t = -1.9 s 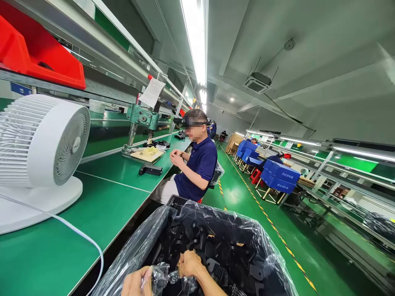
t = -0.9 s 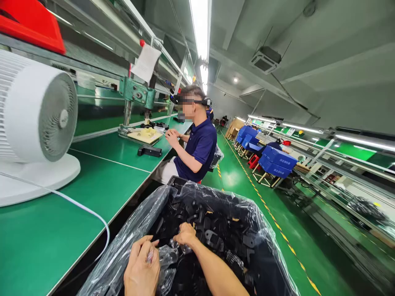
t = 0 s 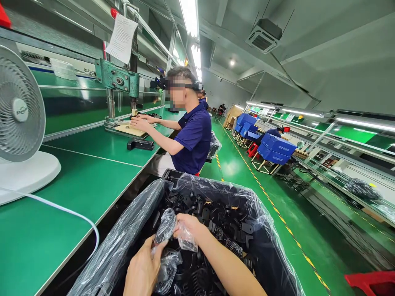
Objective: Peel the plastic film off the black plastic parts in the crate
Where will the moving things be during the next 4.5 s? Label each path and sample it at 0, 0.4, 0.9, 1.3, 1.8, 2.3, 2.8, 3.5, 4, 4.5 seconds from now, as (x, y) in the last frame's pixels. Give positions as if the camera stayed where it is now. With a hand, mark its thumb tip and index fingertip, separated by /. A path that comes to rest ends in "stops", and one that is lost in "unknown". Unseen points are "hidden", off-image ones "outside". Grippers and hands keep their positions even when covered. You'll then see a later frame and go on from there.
crumpled wad of clear plastic film: (167, 270) (159, 259) (156, 259) (163, 267) (165, 264) (161, 262) (172, 245) (171, 246) stops
small bunch of clear plastic film: (186, 238) (187, 244) (187, 245) (193, 242) (189, 223) (193, 239) (189, 238) (185, 212) (199, 204) (184, 217)
black plastic part: hidden hidden hidden hidden (186, 204) (166, 224) hidden hidden hidden hidden
left hand: (161, 241)/(156, 238) (145, 241)/(143, 247) (144, 239)/(143, 246) (148, 249)/(152, 234) (160, 265)/(165, 259) (158, 237)/(145, 227) (171, 250)/(169, 260) (172, 250)/(171, 261) (170, 250)/(171, 260) (157, 263)/(171, 251)
right hand: (170, 215)/(169, 223) (168, 232)/(172, 231) (168, 233)/(171, 232) (174, 224)/(178, 225) (194, 196)/(193, 199) (183, 206)/(183, 218) (168, 218)/(170, 218) (159, 222)/(160, 212) (178, 202)/(179, 195) (154, 224)/(159, 218)

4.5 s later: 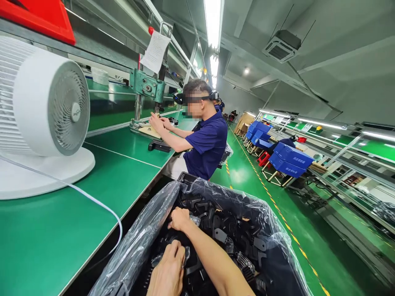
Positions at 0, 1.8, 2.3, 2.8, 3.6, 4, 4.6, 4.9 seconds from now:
crumpled wad of clear plastic film: (184, 253) hidden (152, 262) (166, 276) (161, 270) (158, 261) stops
small bunch of clear plastic film: (194, 221) (229, 257) (245, 264) (270, 259) (235, 262) (252, 245) (248, 265) (281, 272)
right hand: (166, 224)/(171, 219) (227, 245)/(226, 246) (211, 284)/(210, 274) (237, 233)/(240, 228) (206, 268)/(204, 250) (222, 233)/(223, 222) (216, 278)/(217, 276) (245, 262)/(244, 262)

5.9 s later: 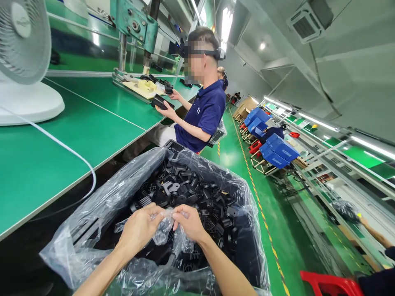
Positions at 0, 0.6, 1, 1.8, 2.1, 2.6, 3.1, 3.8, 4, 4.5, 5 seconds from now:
crumpled wad of clear plastic film: (152, 221) (159, 217) (156, 240) (155, 205) (156, 212) (157, 218) (154, 210) (151, 210) (155, 210) (155, 210) (144, 216)
small bunch of clear plastic film: (181, 240) (185, 231) (190, 231) (187, 222) (187, 220) (183, 232) (200, 229) (210, 233) (206, 234) (197, 241) (192, 220)
right hand: (176, 211)/(173, 213) (187, 218)/(191, 221) (194, 201)/(192, 209) unknown

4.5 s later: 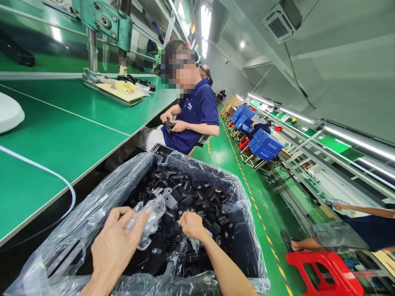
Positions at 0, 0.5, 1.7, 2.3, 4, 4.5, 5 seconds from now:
crumpled wad of clear plastic film: (148, 219) (137, 227) (145, 217) (149, 226) (149, 216) (140, 216) (136, 217)
small bunch of clear plastic film: (195, 243) (188, 223) (207, 224) (200, 232) (176, 232) (173, 219) (188, 224)
black plastic part: hidden hidden hidden (183, 213) (162, 202) hidden hidden
left hand: (145, 212)/(141, 219) (161, 223)/(163, 201) (146, 210)/(138, 220) (149, 221)/(156, 216) (150, 217)/(152, 212) (134, 211)/(132, 215) (140, 211)/(126, 237)
right hand: (178, 221)/(182, 222) (188, 196)/(185, 204) (183, 239)/(184, 237) (201, 205)/(201, 208) (167, 197)/(164, 206) (170, 191)/(172, 194) (173, 199)/(175, 195)

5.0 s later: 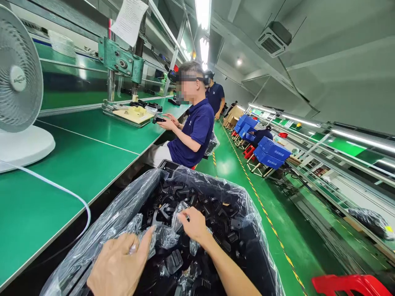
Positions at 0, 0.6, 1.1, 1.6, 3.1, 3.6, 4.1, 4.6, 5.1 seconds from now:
crumpled wad of clear plastic film: (143, 237) (113, 265) (146, 240) (146, 261) (148, 238) (143, 246) (154, 261) (152, 232) (153, 242)
small bunch of clear plastic film: (195, 243) (198, 240) (223, 265) (210, 256) hidden (189, 245) (188, 241) (200, 256) (223, 268)
left hand: (147, 230)/(133, 258) (137, 246)/(140, 247) (149, 227)/(143, 231) (145, 239)/(138, 251) (139, 235)/(143, 238) (134, 242)/(135, 244) (158, 241)/(164, 228) (145, 230)/(142, 232) (149, 238)/(141, 245)
right hand: (178, 216)/(180, 212) (197, 213)/(195, 211) (187, 286)/(191, 278) (201, 229)/(203, 235) (141, 258)/(145, 253) (186, 224)/(188, 228) (188, 216)/(189, 225) (187, 230)/(185, 232) (194, 290)/(193, 289)

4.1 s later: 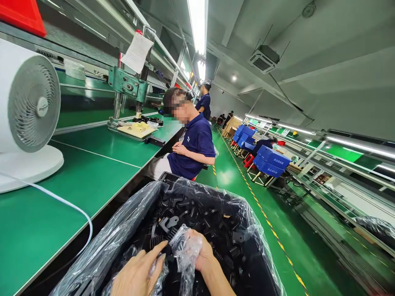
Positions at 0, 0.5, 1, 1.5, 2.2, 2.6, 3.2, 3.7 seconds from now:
crumpled wad of clear plastic film: (154, 278) (153, 246) (153, 257) (152, 280) (147, 264) (146, 259) (153, 261) (154, 269)
small bunch of clear plastic film: (188, 257) (200, 272) (225, 288) (198, 273) (201, 278) (214, 280) (228, 288) (209, 280)
left hand: (158, 257)/(164, 242) (146, 244)/(143, 246) (150, 252)/(141, 260) (155, 249)/(153, 257) (146, 245)/(140, 246) (138, 252)/(132, 249) (147, 257)/(140, 258) (147, 254)/(150, 250)
right hand: (188, 229)/(189, 238) (187, 244)/(185, 247) outside (195, 239)/(196, 245) (184, 259)/(184, 259) outside outside/(193, 295) (202, 244)/(201, 249)

